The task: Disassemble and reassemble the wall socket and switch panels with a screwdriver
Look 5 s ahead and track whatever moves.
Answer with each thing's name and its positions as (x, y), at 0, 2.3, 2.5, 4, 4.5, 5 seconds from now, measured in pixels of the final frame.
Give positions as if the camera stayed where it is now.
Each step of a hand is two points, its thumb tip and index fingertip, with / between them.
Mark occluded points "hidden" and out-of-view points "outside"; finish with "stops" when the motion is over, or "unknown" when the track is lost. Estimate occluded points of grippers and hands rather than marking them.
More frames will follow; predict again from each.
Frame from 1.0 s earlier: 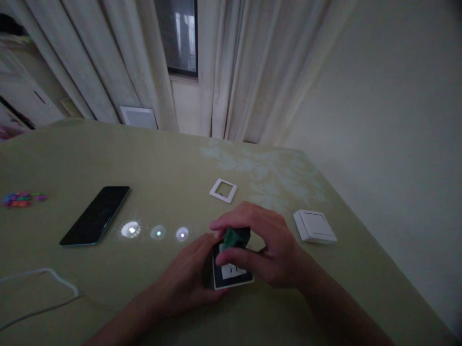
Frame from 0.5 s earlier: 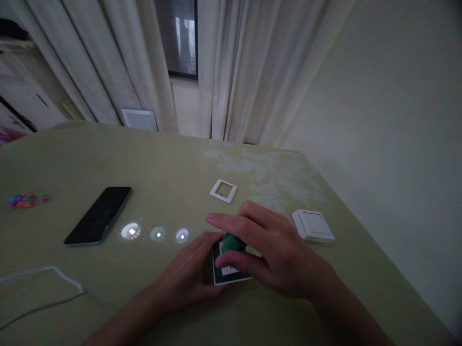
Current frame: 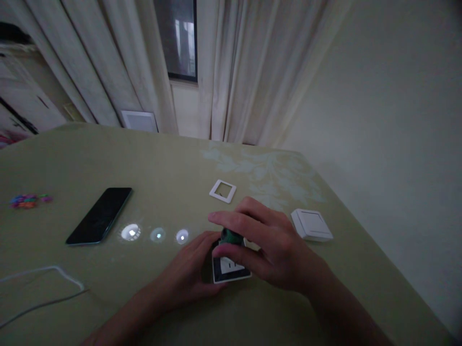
green-handled screwdriver: (230, 237) (228, 242) (227, 240) (223, 246) (225, 242) (227, 243)
right hand: (215, 255)/(209, 221) (221, 244)/(220, 235) (221, 245)/(215, 229) (218, 258)/(207, 233) (234, 249)/(209, 223) (230, 250)/(213, 224)

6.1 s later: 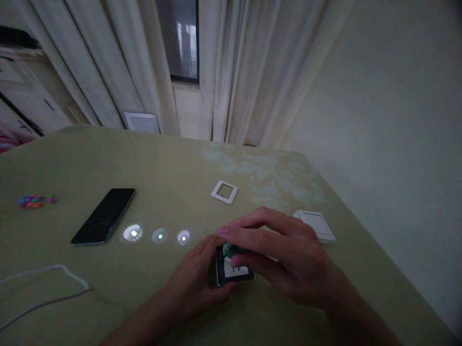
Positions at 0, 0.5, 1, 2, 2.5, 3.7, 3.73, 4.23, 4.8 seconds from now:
wall socket with dark rim and white box: (233, 265) (234, 262) (234, 261) (234, 262) (234, 262) (239, 281) (239, 281) (242, 276) (241, 280)
green-handled screwdriver: (230, 250) (236, 241) (236, 245) (240, 244) (235, 244) (277, 269) (277, 270) (314, 273) (244, 247)
left hand: (230, 280)/(234, 242) (229, 281)/(230, 239) (229, 282)/(227, 233) (230, 281)/(226, 235) (231, 278)/(229, 234) (229, 292)/(222, 252) (229, 292)/(222, 254) (229, 296)/(233, 250) (230, 302)/(237, 260)
right hand: (237, 258)/(217, 236) (243, 251)/(223, 222) (238, 260)/(228, 239) (232, 264)/(232, 232) (228, 257)/(216, 234) (246, 291)/(243, 245) (246, 292)/(244, 246) (313, 230)/(310, 248) (232, 218)/(242, 236)

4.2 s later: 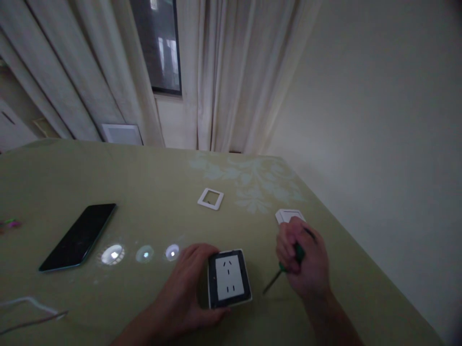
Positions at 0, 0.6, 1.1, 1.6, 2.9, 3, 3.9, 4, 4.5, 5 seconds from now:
wall socket with dark rim and white box: (229, 278) (228, 282) (228, 283) (224, 287) hidden hidden (230, 286) stops
green-handled screwdriver: (288, 262) (225, 246) (225, 243) (215, 260) (224, 258) (227, 262) (270, 252) (272, 251) (276, 247) (277, 245)
left hand: (218, 303)/(220, 255) (220, 308)/(225, 264) (222, 312)/(225, 265) (227, 304)/(223, 276) unknown
right hand: (285, 224)/(285, 241) (213, 220)/(223, 237) (212, 220)/(223, 237) (221, 251)/(203, 267) (191, 250)/(214, 257) (196, 241)/(221, 256) (289, 223)/(278, 234) (291, 221)/(279, 233) (295, 219)/(284, 232) (297, 216)/(288, 229)

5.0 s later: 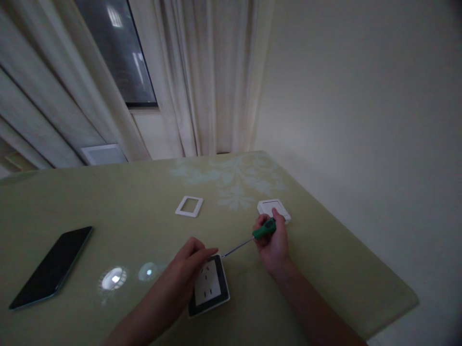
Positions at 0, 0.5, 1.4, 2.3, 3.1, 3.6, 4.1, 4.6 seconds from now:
wall socket with dark rim and white box: (208, 285) (208, 285) (210, 284) (213, 284) (216, 290) (214, 286) (214, 283) (205, 263)
green-handled screwdriver: (256, 235) (258, 247) (250, 268) (250, 266) (246, 263) (242, 265) (244, 262) (242, 243)
left hand: (209, 254)/(218, 259) (199, 252)/(207, 253) (219, 294)/(219, 252) (211, 294)/(219, 251) (216, 303)/(222, 254) (213, 294)/(220, 253) (215, 286)/(217, 249) (208, 272)/(207, 239)
right hand: (270, 204)/(266, 219) (257, 209)/(257, 232) (220, 255)/(219, 249) (218, 259)/(224, 259) (216, 275)/(221, 272) (219, 277)/(219, 276) (220, 273)/(226, 264) (248, 201)/(249, 215)

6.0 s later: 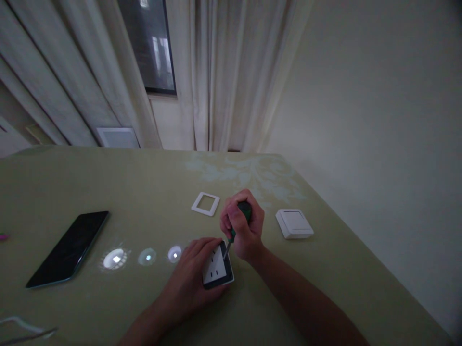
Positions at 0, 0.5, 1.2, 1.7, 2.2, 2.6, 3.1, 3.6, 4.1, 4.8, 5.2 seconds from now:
green-handled screwdriver: (235, 229) (240, 224) (241, 218) (241, 218) (238, 228) (224, 238) (227, 238) (224, 228) (229, 234) (231, 231) (230, 229)
right hand: (231, 202)/(232, 212) (244, 188)/(244, 200) (245, 183)/(246, 194) (245, 182)/(246, 193) (250, 210)/(236, 205) (230, 234)/(202, 216) (215, 243)/(205, 213) (220, 233)/(203, 204) (212, 237)/(208, 212) (218, 232)/(211, 213) (215, 231)/(212, 208)

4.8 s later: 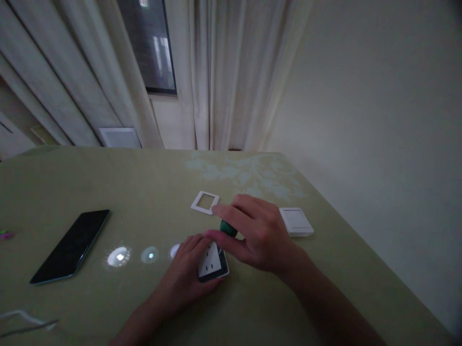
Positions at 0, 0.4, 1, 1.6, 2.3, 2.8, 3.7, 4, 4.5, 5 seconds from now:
wall socket with dark rim and white box: (212, 260) (212, 261) (212, 261) (212, 262) (213, 259) (215, 255) (212, 255) (213, 253) (213, 247) (211, 296)
green-handled screwdriver: (227, 229) (227, 227) (225, 226) (222, 243) (227, 232) (226, 229) (225, 230) (232, 228) (235, 213) (267, 225)
left hand: (218, 271)/(220, 240) (216, 271)/(219, 238) (218, 272)/(220, 239) (218, 271)/(218, 247) (219, 270)/(220, 237) (220, 268)/(221, 235) (212, 275)/(218, 233) (212, 272)/(216, 236) (209, 263)/(205, 224) (217, 330)/(188, 241)
right hand: (214, 230)/(208, 211) (211, 229)/(208, 206) (213, 228)/(206, 199) (208, 236)/(194, 215) (217, 241)/(221, 228) (222, 240)/(225, 217) (228, 239)/(221, 220) (233, 236)/(226, 214) (238, 220)/(235, 203) (278, 229)/(263, 184)

